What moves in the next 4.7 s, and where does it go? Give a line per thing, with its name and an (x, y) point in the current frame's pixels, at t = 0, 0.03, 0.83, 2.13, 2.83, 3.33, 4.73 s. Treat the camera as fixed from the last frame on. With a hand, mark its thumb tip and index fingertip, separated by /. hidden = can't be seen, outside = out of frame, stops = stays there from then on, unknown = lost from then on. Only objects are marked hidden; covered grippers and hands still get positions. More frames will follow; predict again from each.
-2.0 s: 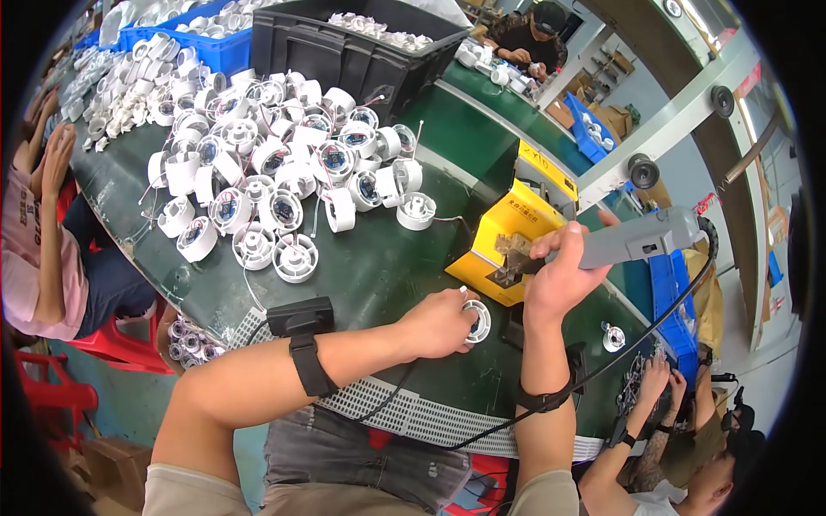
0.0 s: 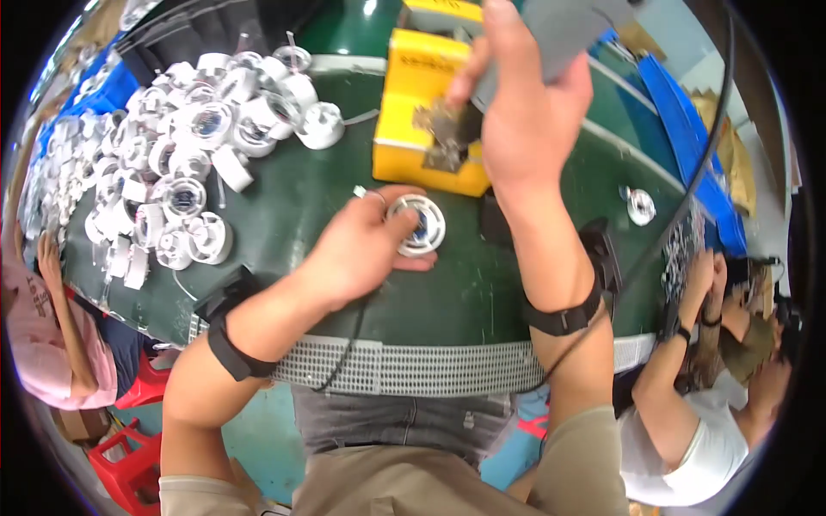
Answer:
gray electric screwdriver: (549, 39) (559, 28) (579, 31) (565, 131) (461, 92) stops
white round housing with wires: (414, 226) (417, 228) hidden (431, 217) (270, 125) (250, 102) (250, 102)
white round housing with wires: (640, 206) (640, 206) (640, 206) (640, 206) (640, 206) (606, 200) (449, 229)
right hand: outside outside (510, 12)/(512, 2) (493, 127)/(492, 87) (539, 189)/(566, 122) (591, 216)/(618, 176) (496, 270)/(507, 233)

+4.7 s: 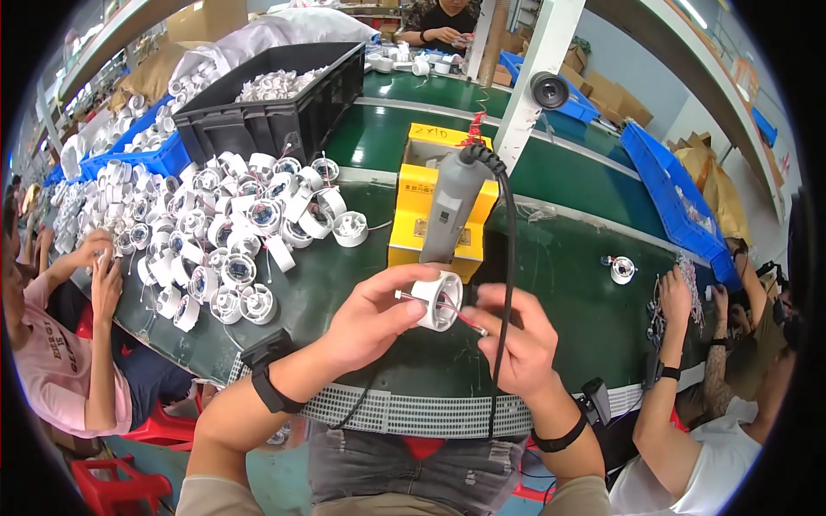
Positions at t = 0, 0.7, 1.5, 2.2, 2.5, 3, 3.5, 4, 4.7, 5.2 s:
gray electric screwdriver: (449, 209) (449, 209) (468, 206) (525, 166) (524, 174) (517, 237) (506, 233) (438, 213) stops
white round housing with wires: (438, 301) (455, 318) (435, 312) (439, 312) (437, 309) (435, 309) (423, 310) (293, 199) (332, 234) (366, 262)
white round housing with wires: (622, 270) (622, 270) (622, 270) (622, 270) (622, 270) (622, 270) (622, 270) (598, 273) (526, 280) (447, 316)
left hand: (417, 306)/(435, 273) (439, 324)/(464, 285) (432, 307)/(441, 294) (434, 306)/(437, 295) (433, 303)/(439, 293) (431, 302)/(440, 294) (427, 300)/(435, 293) (303, 219)/(263, 178) (369, 276)/(382, 290) (408, 288)/(440, 278)
right hand: (474, 330)/(481, 304) (463, 329)/(481, 301) (431, 241)/(457, 187) (502, 162)/(503, 143) (496, 176)/(497, 157) (487, 248)/(487, 213) (454, 263)/(462, 225) (593, 240)/(623, 229) (496, 293)/(526, 246) (456, 342)/(474, 291)

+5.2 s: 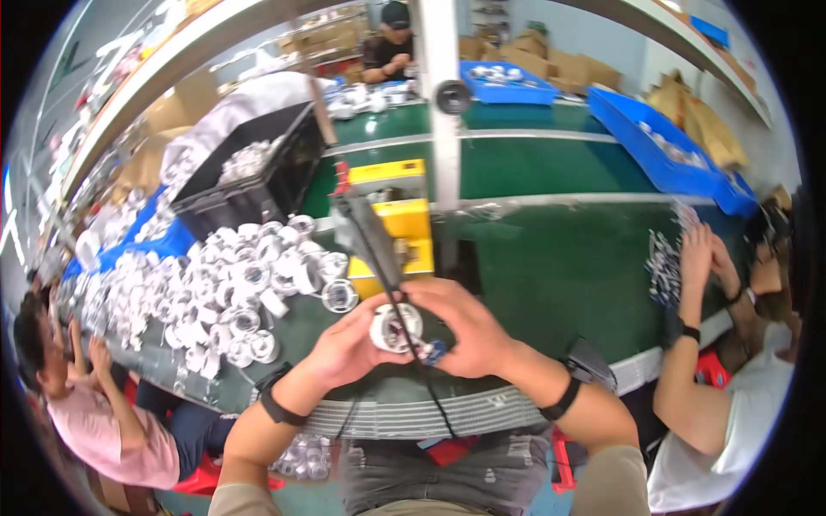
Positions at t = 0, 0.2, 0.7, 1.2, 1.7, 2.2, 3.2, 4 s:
gray electric screwdriver: (366, 239) (366, 239) (366, 239) (366, 239) (366, 239) (407, 198) (403, 200) (397, 250)
left hand: (361, 311)/(395, 297) (356, 310)/(381, 288) (387, 336)/(400, 307) (390, 340)/(405, 306) (407, 337)/(412, 306) (407, 328)/(417, 311) (405, 322)/(415, 312) (403, 322)/(415, 313)
right hand: (416, 350)/(405, 301) (418, 343)/(413, 325) (419, 338)/(410, 317) (419, 339)/(414, 323) (423, 333)/(415, 306) (384, 225)/(401, 178) (396, 215)/(404, 190) (397, 262)/(408, 230)

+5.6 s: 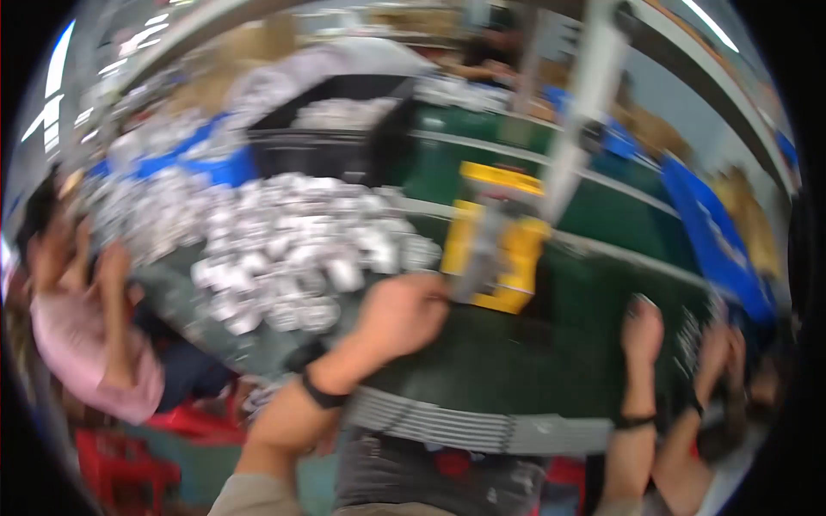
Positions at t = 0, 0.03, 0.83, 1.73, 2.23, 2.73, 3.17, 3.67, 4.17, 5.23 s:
gray electric screwdriver: (480, 252) (480, 252) (480, 252) (480, 252) (480, 252) (480, 252) (480, 252) (565, 208) (564, 210) (547, 285)
white round housing with wires: (638, 304) (638, 304) (502, 331) (507, 348) (510, 349) (513, 347) (493, 351) (491, 349) stops
left hand: (455, 302)/(462, 297) (443, 303)/(449, 299) (493, 326)/(514, 308) (497, 343)/(514, 314) (506, 352)/(522, 316) (511, 364)/(515, 311) (492, 350)/(501, 327) (491, 345)/(496, 335) (491, 344)/(496, 335) (492, 337)/(495, 332)
right hand: (648, 327)/(650, 315) (642, 320)/(642, 312) (523, 367)/(538, 356) (527, 361)/(530, 350) (514, 363)/(529, 353) (519, 354)/(525, 330) (506, 295)/(534, 247) (544, 213)/(564, 182) (542, 216)/(558, 193) (526, 295)/(545, 260)

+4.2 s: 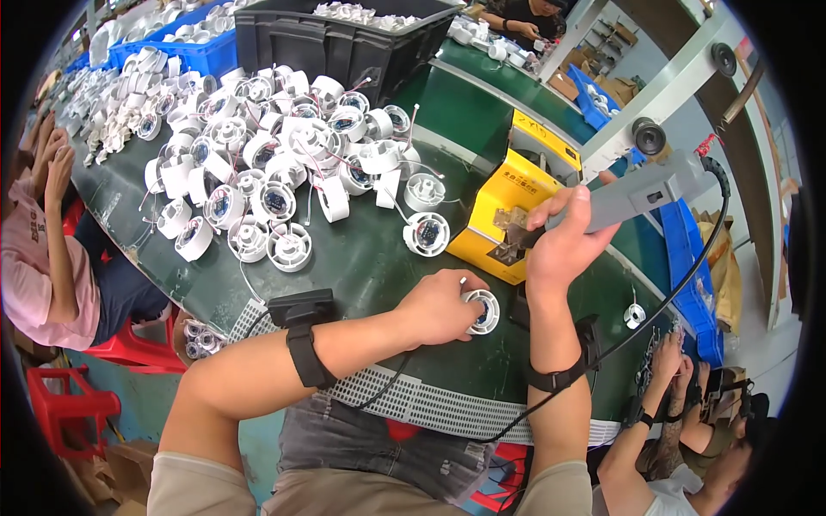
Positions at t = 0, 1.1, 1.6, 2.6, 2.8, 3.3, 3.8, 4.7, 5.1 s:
gray electric screwdriver: (629, 197) (599, 273) (599, 295) (517, 200) stops
white round housing with wires: (479, 311) (476, 307) (451, 292) (356, 226) stops
white round housing with wires: (634, 315) (634, 315) (634, 315) (541, 313) (516, 314) (499, 301) (507, 306) (518, 321) (501, 313)
left hand: (478, 308)/(480, 298) (478, 300)/(478, 294) (447, 287)/(458, 273) (512, 345)/(528, 293) (509, 321)/(522, 281) (494, 270)/(517, 269) (497, 284)/(518, 263) (512, 316)/(528, 265) (499, 316)/(513, 279)
right hand: (583, 188)/(599, 169) (552, 272)/(572, 236) (548, 304)/(565, 255) (512, 323)/(548, 321) (473, 343)/(521, 323) (540, 319)/(554, 318) (526, 334)/(532, 311) (505, 322)/(534, 293) (508, 311)/(521, 285)

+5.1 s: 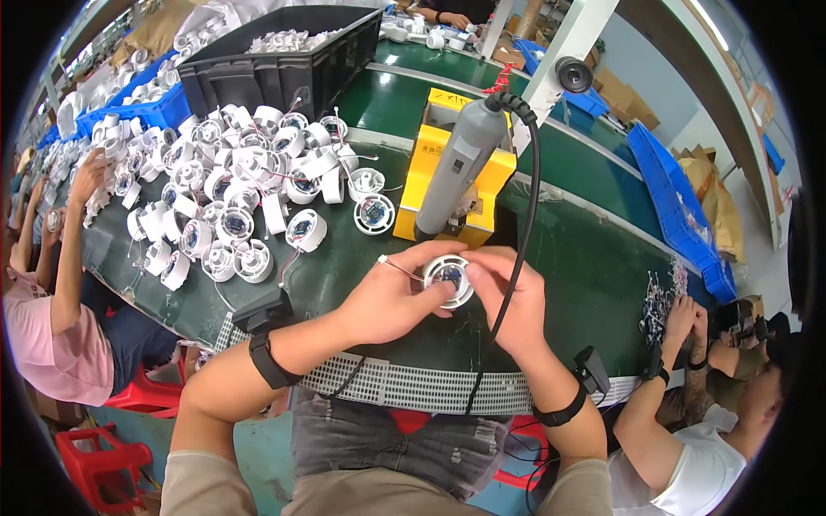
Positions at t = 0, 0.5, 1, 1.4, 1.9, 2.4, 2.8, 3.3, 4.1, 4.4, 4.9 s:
gray electric screwdriver: (458, 165) (530, 163) (546, 146) (543, 140) (538, 202) (523, 205) (518, 211) (511, 191) (475, 174) stops
white round housing with wires: (448, 281) (439, 282) (433, 281) (431, 276) (426, 273) (428, 274) (425, 272) (335, 165) hidden hidden hidden
white round housing with wires: hidden hidden hidden hidden hidden hidden hidden hidden (599, 246) (568, 213) (497, 271)
left hand: (452, 286)/(463, 248) (448, 278)/(455, 261) (440, 277)/(446, 267) (434, 273)/(443, 264) (430, 267)/(439, 261) (431, 267)/(440, 263) (430, 263)/(439, 260) (326, 213)/(339, 159) (367, 229)/(344, 239) (459, 298)/(468, 266) (496, 269)/(499, 241)
right hand: (464, 280)/(472, 253) (501, 164)/(520, 126) (539, 134)/(533, 114) (529, 136)/(523, 121) (526, 204)/(512, 176) (514, 209)/(501, 182) (501, 226)/(491, 190) (465, 218)/(480, 188) (595, 248)/(607, 246) (551, 233)/(584, 219) (482, 294)/(506, 265)

